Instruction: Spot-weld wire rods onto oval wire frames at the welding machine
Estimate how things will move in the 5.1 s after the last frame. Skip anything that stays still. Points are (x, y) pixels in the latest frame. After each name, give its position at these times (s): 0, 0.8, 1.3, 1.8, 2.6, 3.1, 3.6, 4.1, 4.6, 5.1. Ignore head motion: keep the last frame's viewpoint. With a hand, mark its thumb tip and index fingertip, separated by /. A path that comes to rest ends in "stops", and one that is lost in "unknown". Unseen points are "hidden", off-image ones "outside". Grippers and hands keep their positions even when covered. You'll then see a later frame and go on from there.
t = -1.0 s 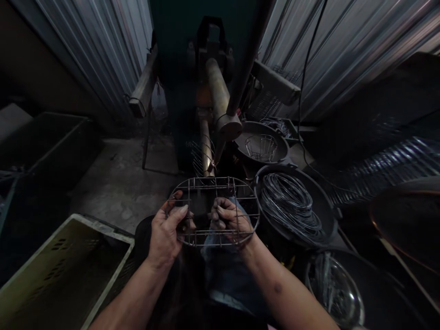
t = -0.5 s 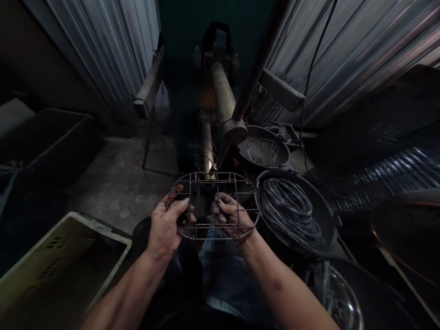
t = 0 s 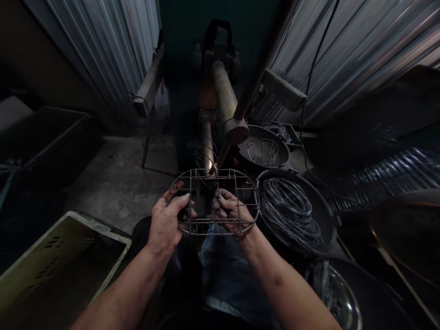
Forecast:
oval wire grid rack: (213, 202) (222, 218) (236, 233) (236, 225) (221, 227) (223, 232) (224, 233) (225, 212) (223, 204) (222, 202)
short wire rod: hidden hidden hidden hidden (222, 226) (215, 229) (217, 224) (219, 207) (217, 198) (217, 197)
left hand: (189, 195)/(185, 188) (195, 220)/(196, 204) (216, 234)/(217, 218) (208, 220)/(211, 211) (182, 222)/(186, 213) (183, 225)/(189, 217) (184, 220)/(189, 211) (189, 198)/(192, 192) (187, 191)/(191, 186) (188, 189)/(190, 185)
right hand: (219, 199)/(219, 195) (231, 219)/(227, 212) (339, 281)/(338, 284) (351, 300)/(350, 297) (221, 240)/(219, 231) (217, 230)/(215, 223) (218, 232)/(217, 224) (221, 211)/(219, 206) (219, 202)/(218, 199) (219, 201)/(218, 197)

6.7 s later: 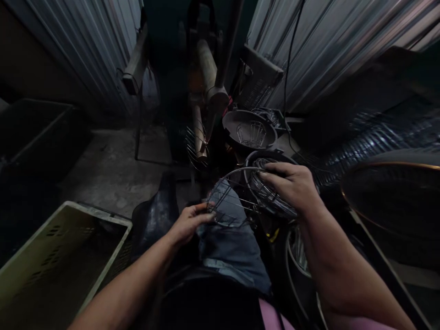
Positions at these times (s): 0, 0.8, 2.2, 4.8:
oval wire grid rack: (239, 194) (206, 173) (206, 169) (207, 181)
left hand: (212, 216)/(214, 204) (183, 152)/(184, 153) (185, 146)/(185, 148) (199, 206)/(201, 196)
right hand: (261, 172)/(258, 168) (235, 157)/(235, 158) (237, 156)/(238, 154) unknown

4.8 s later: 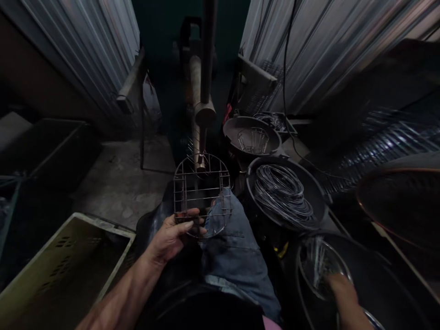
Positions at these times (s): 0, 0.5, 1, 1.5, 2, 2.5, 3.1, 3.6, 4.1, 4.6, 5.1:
oval wire grid rack: (202, 195) (195, 191) (200, 179) (199, 176) (199, 176) (201, 176) (202, 173) (200, 168) (197, 160) (195, 162) (202, 162)
short wire rod: hidden hidden (248, 227) (249, 224) (232, 230) (207, 174) (201, 177) (200, 170) (198, 162) (198, 160) hidden
left hand: (193, 223)/(196, 211) (189, 217)/(192, 206) (197, 200)/(199, 190) (195, 197)/(199, 187) (195, 200)/(199, 190) (197, 202)/(201, 192) (196, 201)/(200, 192) (196, 192)/(201, 184) (195, 182)/(200, 176) (195, 181)/(198, 173) (194, 178)/(198, 171)

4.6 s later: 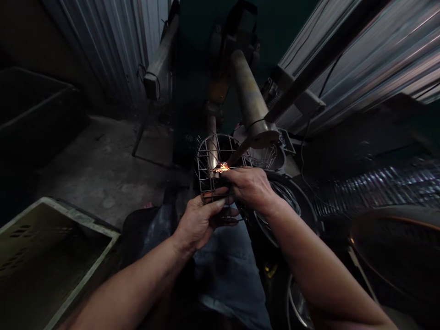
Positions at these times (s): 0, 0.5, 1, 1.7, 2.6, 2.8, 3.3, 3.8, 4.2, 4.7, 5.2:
oval wire grid rack: (221, 174) (231, 176) (231, 171) (215, 266) (196, 273) (196, 273) (198, 279) (200, 285) (199, 290) (210, 307) (212, 287)
oval wire ring: hidden hidden hidden (217, 263) (196, 270) (195, 274) (198, 279) (200, 285) (199, 286) (212, 284) (215, 287)
left hand: (226, 201)/(226, 190) (223, 197)/(226, 186) (223, 187)/(225, 176) (190, 270)/(196, 266) (161, 254)/(167, 237) (161, 256)/(168, 240) (162, 258)/(168, 243) (163, 261)/(169, 249) (163, 263)/(169, 251) (166, 270)/(173, 258) (171, 275)/(176, 258)
right hand: (226, 181)/(222, 179) (263, 171)/(262, 166) (257, 168)/(257, 166) (251, 224)/(245, 210) (234, 250)/(231, 245) (232, 250)/(230, 245) (233, 254)/(231, 249) (231, 259)/(233, 258) (231, 260)/(236, 266) (249, 295)/(239, 278) (231, 254)/(234, 245)

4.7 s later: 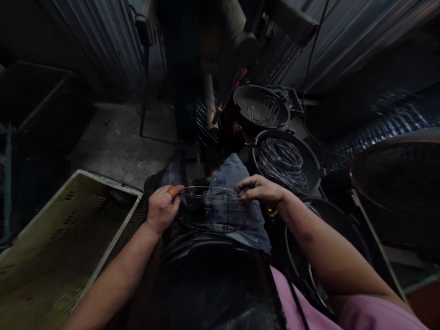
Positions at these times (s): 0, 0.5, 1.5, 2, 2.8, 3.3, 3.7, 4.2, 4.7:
oval wire grid rack: (214, 211) (216, 202) (187, 205) (201, 200) (235, 192) (232, 191) (229, 192) (248, 191) (241, 201)
oval wire ring: (213, 193) (216, 197) (200, 134) (205, 117) (222, 121) (222, 121) (222, 121) hidden hidden
oval wire ring: hidden hidden hidden hidden hidden (287, 157) (352, 168) (323, 149) (307, 175)
left hand: (179, 193)/(184, 187) (183, 193)/(186, 186) (154, 208)/(162, 199) (169, 202)/(170, 193) (218, 188)/(212, 175) (217, 186)/(209, 173) (211, 183)/(205, 175) (216, 193)/(220, 186) (211, 205)/(222, 208)
right hand: (243, 199)/(235, 193) (229, 179)/(232, 177) (218, 117)/(219, 113) (224, 102)/(226, 99) (289, 160)/(296, 151) (295, 158)/(290, 155) (376, 173)/(377, 165) (368, 176)/(365, 177) (354, 198)/(356, 195)

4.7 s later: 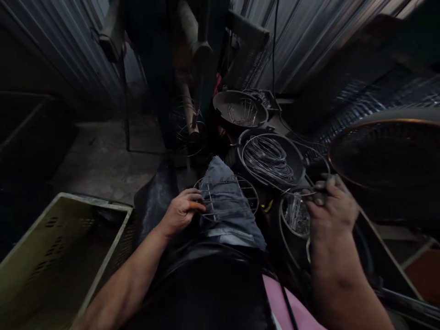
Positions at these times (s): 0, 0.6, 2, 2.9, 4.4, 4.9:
oval wire grid rack: (225, 199) (223, 198) (222, 201) (223, 200) (169, 180) (165, 193)
oval wire ring: (285, 165) (227, 198) (223, 201) (223, 200) (169, 180) (165, 193)
left hand: (196, 207)/(207, 209) (191, 192)/(198, 191) (199, 204)/(194, 186) (206, 218)/(195, 185) (152, 216)/(148, 208) (143, 225)/(138, 213)
right hand: (329, 180)/(330, 176) (257, 189)/(256, 186) (254, 199)/(253, 189) (247, 212)/(255, 187) unknown

